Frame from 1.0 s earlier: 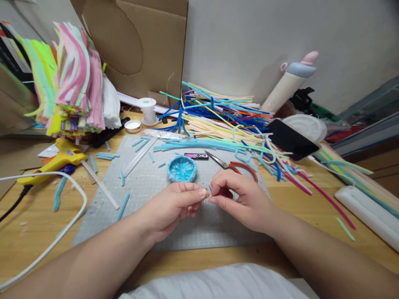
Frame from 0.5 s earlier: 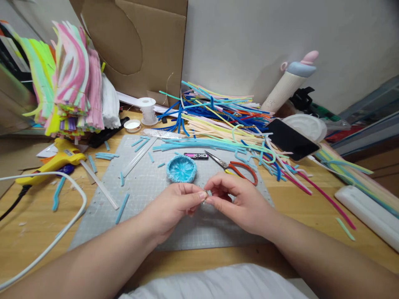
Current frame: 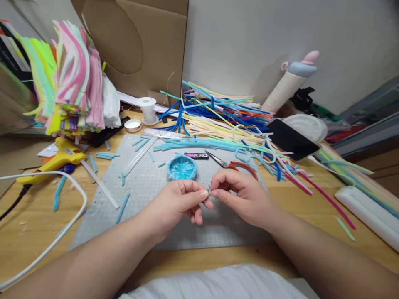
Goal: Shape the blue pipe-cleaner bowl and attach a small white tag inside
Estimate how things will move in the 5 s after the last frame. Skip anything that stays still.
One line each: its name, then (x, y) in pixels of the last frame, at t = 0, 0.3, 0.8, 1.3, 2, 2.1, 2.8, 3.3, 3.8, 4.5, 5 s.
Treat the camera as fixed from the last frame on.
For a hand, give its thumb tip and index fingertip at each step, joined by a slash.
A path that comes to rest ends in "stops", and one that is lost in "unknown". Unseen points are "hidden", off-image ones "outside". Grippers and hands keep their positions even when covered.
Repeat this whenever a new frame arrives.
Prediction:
small white tag with thin wire: (209, 193) (209, 191) (210, 185) (213, 185) (213, 186) (213, 186) (213, 186) (212, 185) stops
left hand: (215, 191)/(210, 203) (215, 193)/(208, 203) (216, 201)/(209, 209) (209, 188)/(203, 187) (210, 190)/(207, 192) (209, 191)/(207, 192) (209, 192)/(207, 195) (207, 193)/(207, 196) (208, 194)/(206, 197) (209, 194)/(213, 194) (211, 203)/(209, 205)
right hand: (212, 192)/(214, 195) (212, 194)/(208, 195) (212, 198)/(211, 204) (220, 183)/(222, 187) (220, 188)/(222, 194) (220, 187)/(223, 194) (220, 192)/(222, 198) (221, 194)/(224, 200) (220, 195)/(224, 201) (220, 196)/(221, 203) (213, 200)/(210, 207)

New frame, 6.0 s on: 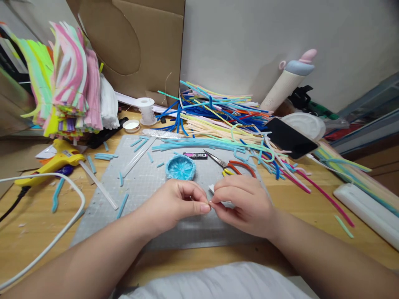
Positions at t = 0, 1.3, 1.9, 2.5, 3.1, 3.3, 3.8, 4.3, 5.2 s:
left hand: (214, 210)/(208, 212) (207, 189)/(203, 193) (206, 186)/(202, 192) (218, 205)/(210, 211) (219, 204)/(208, 210) (219, 203)/(208, 210) (219, 200)/(209, 207) (213, 189)/(206, 197) (207, 185)/(204, 188)
right hand: (214, 202)/(213, 208) (215, 200)/(206, 198) (213, 200)/(203, 199) (216, 202)/(215, 204) (213, 200)/(213, 203) (213, 199)/(213, 203) (215, 193)/(214, 196) (204, 196)/(201, 202) (205, 189)/(209, 188)

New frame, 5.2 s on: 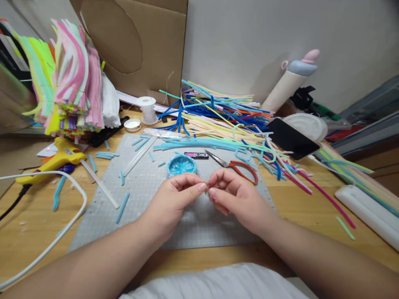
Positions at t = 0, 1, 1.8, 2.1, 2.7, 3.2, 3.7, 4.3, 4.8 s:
small white tag with thin wire: (208, 194) (206, 191) (205, 191) (207, 192) (208, 194) (213, 197) (216, 199) (214, 197) (210, 195)
left hand: (209, 185)/(205, 188) (209, 184)/(204, 191) (211, 186)/(205, 194) (212, 188)/(205, 197) (214, 192)/(208, 200) (215, 194)/(209, 201) (215, 197)/(208, 199) (212, 187)/(204, 190) (212, 187)/(204, 191)
right hand: (207, 189)/(210, 188) (212, 191)/(210, 197) (211, 195)/(209, 203) (209, 196)/(212, 198) (210, 192)/(212, 192) (213, 189)/(215, 194) (215, 191)/(216, 195) (216, 187)/(215, 188) (214, 193)/(208, 195)

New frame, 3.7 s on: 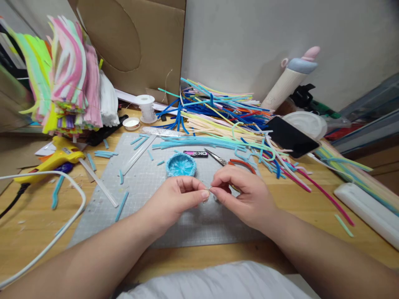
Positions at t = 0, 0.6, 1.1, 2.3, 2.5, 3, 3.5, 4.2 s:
small white tag with thin wire: (215, 197) (213, 195) (209, 193) (213, 201) (214, 202) (213, 204) (213, 208) (212, 201)
left hand: (214, 195)/(206, 198) (211, 186)/(203, 188) (211, 185)/(203, 189) (217, 194)/(212, 200) (219, 197)/(211, 201) (220, 200)/(213, 207) (217, 205)/(208, 212) (211, 189)/(203, 197)
right hand: (214, 190)/(215, 193) (215, 186)/(214, 186) (213, 191)/(207, 193) (213, 189)/(213, 191) (212, 191)/(214, 195) (216, 198)/(216, 201) (213, 202)/(218, 207) (211, 189)/(213, 191)

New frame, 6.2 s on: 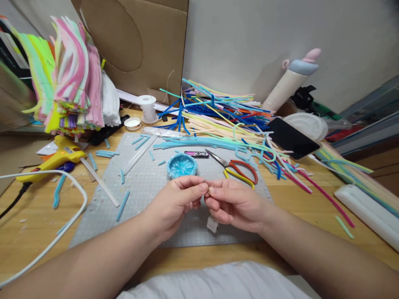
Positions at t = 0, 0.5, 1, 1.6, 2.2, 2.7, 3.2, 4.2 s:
small white tag with thin wire: (212, 224) (204, 188) (204, 190) (208, 196) (207, 197) (207, 200) (213, 202) (211, 199)
left hand: (212, 186)/(209, 187) (205, 177)/(202, 182) (208, 182)/(205, 188) (216, 195)/(212, 200) (213, 191)/(209, 197) (213, 194)/(209, 200) (212, 195)/(209, 201) (215, 197)/(211, 203)
right hand: (208, 189)/(205, 196) (209, 191)/(209, 192) (212, 194)/(206, 202) (208, 199)/(214, 197) (211, 198)/(212, 194) (211, 198)/(211, 197) (212, 194)/(213, 198) (213, 191)/(212, 196)

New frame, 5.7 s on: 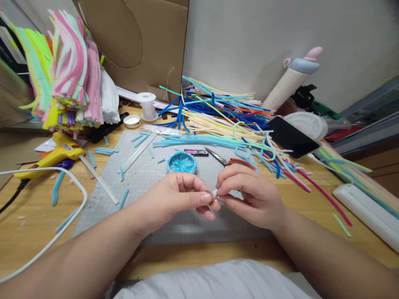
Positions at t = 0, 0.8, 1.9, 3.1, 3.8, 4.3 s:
small white tag with thin wire: (214, 194) (213, 190) (221, 212) (198, 221) (200, 224) (206, 191)
left hand: (218, 197)/(212, 203) (206, 193)/(211, 196) (195, 184)/(205, 184) (204, 196)/(214, 197) (213, 204)/(219, 210) (220, 212)/(220, 219)
right hand: (221, 195)/(219, 200) (217, 186)/(217, 191) (212, 198)/(210, 176) (225, 221)/(207, 222) (220, 216)/(213, 224) (222, 189)/(217, 190)

